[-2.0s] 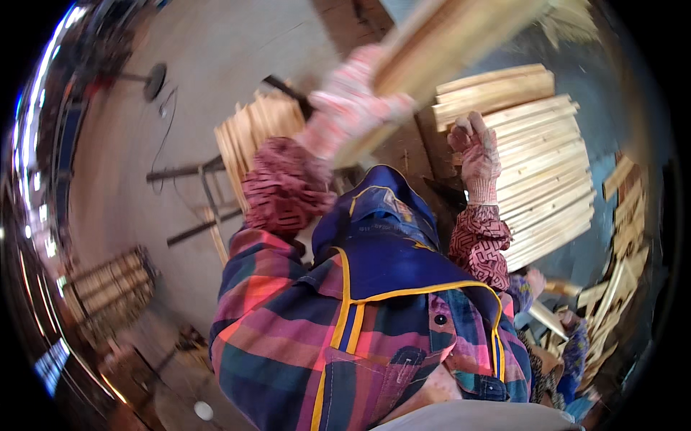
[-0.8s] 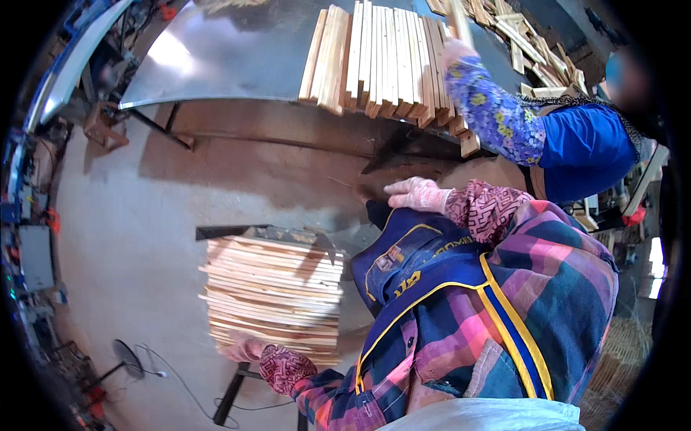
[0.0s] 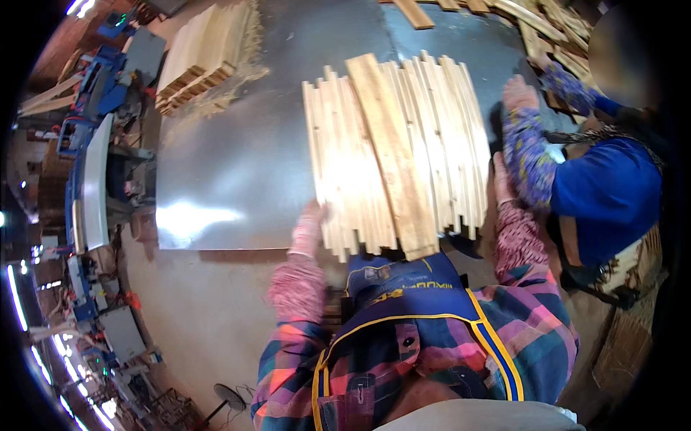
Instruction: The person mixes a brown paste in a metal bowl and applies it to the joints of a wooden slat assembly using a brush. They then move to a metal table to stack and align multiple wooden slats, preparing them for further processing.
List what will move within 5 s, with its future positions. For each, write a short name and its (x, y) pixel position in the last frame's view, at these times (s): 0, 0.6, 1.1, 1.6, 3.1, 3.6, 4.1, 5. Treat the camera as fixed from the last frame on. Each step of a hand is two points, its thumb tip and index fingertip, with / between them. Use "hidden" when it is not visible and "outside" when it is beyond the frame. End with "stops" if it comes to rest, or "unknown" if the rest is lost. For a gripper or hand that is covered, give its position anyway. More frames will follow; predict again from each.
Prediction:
large bundle of wooden slats: (394, 156) (326, 176) (190, 193) (270, 355) stops
wide wooden plank: (393, 151) (317, 176) (147, 208) (142, 222) (175, 373) (327, 423) (361, 406) (361, 404)
left hand: (321, 205)/(318, 204) (287, 240)/(271, 217) (179, 213)/(176, 215) (206, 200)/(185, 182) (223, 306)/(231, 309) (291, 323)/(298, 307) (282, 313)/(284, 301) (281, 314)/(285, 304)
right hand: (491, 154)/(490, 162) (417, 157)/(437, 179) (255, 189)/(274, 182) (262, 230)/(273, 226) (220, 331)/(238, 329) (311, 386)/(317, 394) (342, 376)/(346, 380) (346, 377)/(350, 383)

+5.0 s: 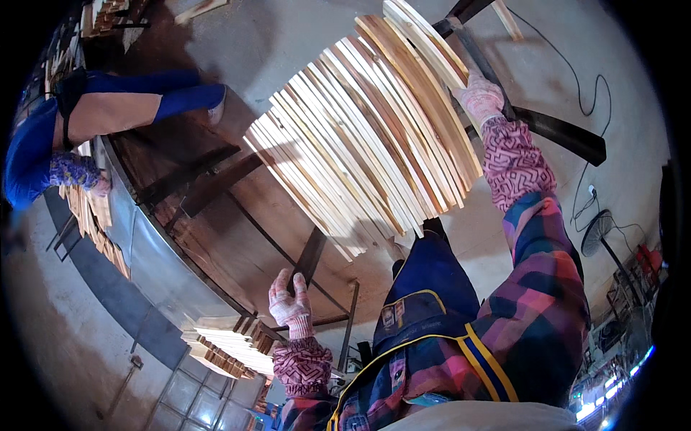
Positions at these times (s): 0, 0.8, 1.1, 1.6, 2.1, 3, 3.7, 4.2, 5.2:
large bundle of wooden slats: (240, 343) (240, 343) (240, 343) (240, 343) (240, 343) (240, 343) (240, 343) (269, 324) (318, 307)
wide wooden plank: (437, 54) (431, 72) (436, 76) (445, 82) (431, 83) (455, 193) hidden hidden hidden
left hand: (299, 277)/(286, 273) (295, 279)/(283, 275) (293, 284)/(280, 280) (291, 281)/(278, 278) (298, 282)/(284, 281) (394, 307)/(379, 297) (334, 350)/(333, 348) (311, 358)/(316, 351) (349, 364)/(346, 350)
right hand: (456, 91)/(473, 74) (437, 124)/(460, 84) (452, 116)/(473, 88) (457, 119)/(481, 95) (455, 119)/(464, 94) (398, 184)/(403, 131) (235, 308)/(224, 298) (210, 285)/(205, 272) (279, 287)/(280, 272)

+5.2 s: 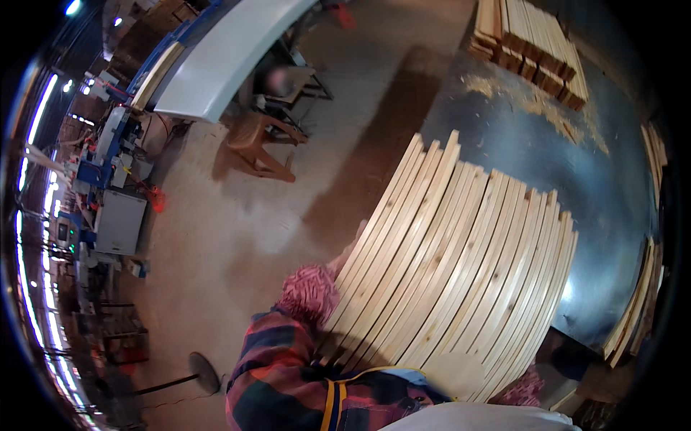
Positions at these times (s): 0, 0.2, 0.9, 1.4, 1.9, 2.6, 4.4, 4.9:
large bundle of wooden slats: (453, 264) (403, 258) (201, 122) (196, 81) (146, 71) (149, 72) (141, 33) (141, 33)
single wooden slat: hidden hidden hidden hidden hidden hidden (183, 33) (202, 19)
left hand: (369, 224)/(387, 236) (300, 241)/(324, 247) (178, 145)/(199, 140) (190, 81)/(199, 75) (159, 64)/(163, 62) (158, 67)/(163, 61) (180, 85)/(190, 73) (212, 39)/(212, 40)
right hand: (512, 320)/(510, 315) (503, 306)/(502, 298) (404, 106)/(414, 108) (276, 25)/(293, 27) (214, 46)/(225, 44) (190, 51)/(210, 37) (186, 73)/(197, 70) (188, 80)/(203, 76)

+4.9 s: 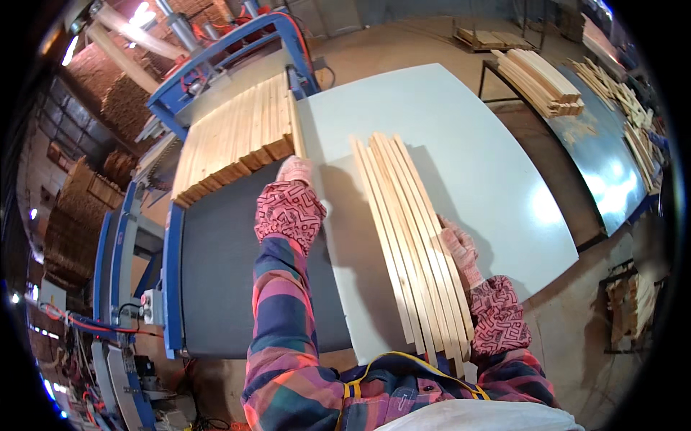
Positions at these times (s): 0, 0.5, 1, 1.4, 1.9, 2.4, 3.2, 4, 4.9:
narrow bundle of wooden slats: (416, 242) (422, 247) (425, 247) (314, 285) (193, 292) (201, 270) hidden (193, 297) (193, 297)
left hand: (320, 166)/(307, 170) (415, 322)/(394, 297) (439, 352)/(408, 304) (317, 364)/(295, 317) (196, 341)/(189, 334) (255, 391)/(240, 382) outside outside outside
right hand: (454, 231)/(447, 218) (461, 224)/(453, 213) (474, 229)/(463, 219) (374, 259)/(365, 250) (209, 258)/(218, 260) (207, 242)/(217, 234) outside outside outside

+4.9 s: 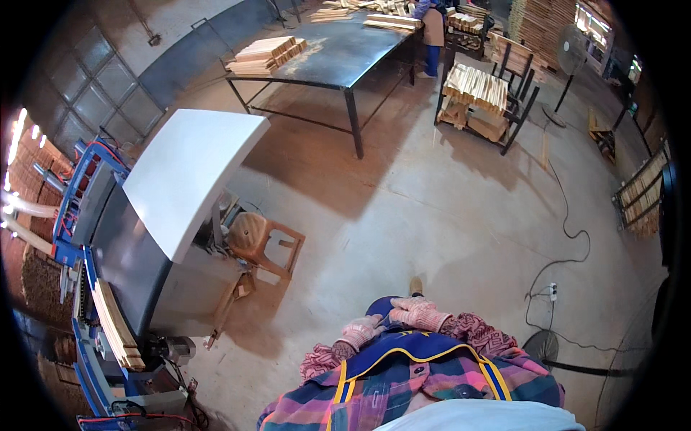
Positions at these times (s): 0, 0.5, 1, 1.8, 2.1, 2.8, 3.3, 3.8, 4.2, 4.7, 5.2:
bunch of flat wooden planks: (389, 26) (389, 26) (389, 26) (389, 26) (389, 26) (389, 26) (389, 26) (389, 26) (375, 23) (370, 31) (364, 45)
left hand: (384, 327)/(379, 320) (417, 257)/(408, 250) (349, 301)/(347, 296) (317, 256)/(323, 249) (324, 234)/(326, 232) (363, 139)/(361, 145) (374, 81)/(375, 85) (368, 72)/(370, 74) (369, 64)/(370, 66) (380, 45)/(378, 50) (370, 46)/(370, 52)
right hand: (392, 315)/(395, 301) (468, 271)/(460, 268) (428, 235)/(426, 234) (375, 200)/(372, 202) (375, 171)/(373, 174) (434, 178)/(435, 179) (410, 95)/(409, 96) (408, 77)/(407, 80) (399, 26)/(402, 26) (386, 31)/(393, 31) (376, 40)/(380, 48)

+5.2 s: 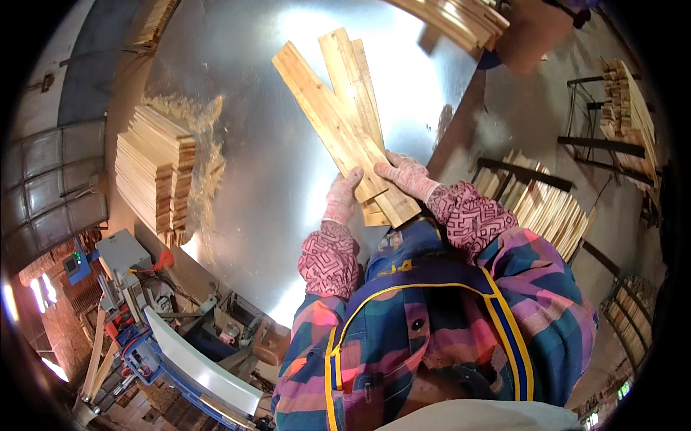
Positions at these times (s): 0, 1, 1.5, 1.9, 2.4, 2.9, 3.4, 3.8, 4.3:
bunch of flat wooden planks: (343, 129) (309, 194) (301, 167) (304, 175) (315, 177) (308, 166) (297, 161) (286, 159) (312, 169)
single flat wooden plank: hidden (383, 71) (383, 71) (370, 65) (318, 174) (311, 170) (301, 162) hidden hidden
left hand: (359, 167)/(358, 163) (328, 244)/(325, 226) (347, 210)/(318, 212) (352, 210)/(319, 215) (393, 256)/(345, 246) (378, 228)/(325, 209) (366, 230)/(324, 207) (316, 174)/(266, 176) (322, 210)/(286, 185)
right hand: (376, 169)/(386, 151) (351, 238)/(349, 229) (413, 120)/(419, 92) (421, 103)/(425, 68) (351, 206)/(355, 185) (349, 193)/(352, 184) (355, 198)/(352, 193) (379, 203)/(370, 194) (366, 204)/(375, 178)

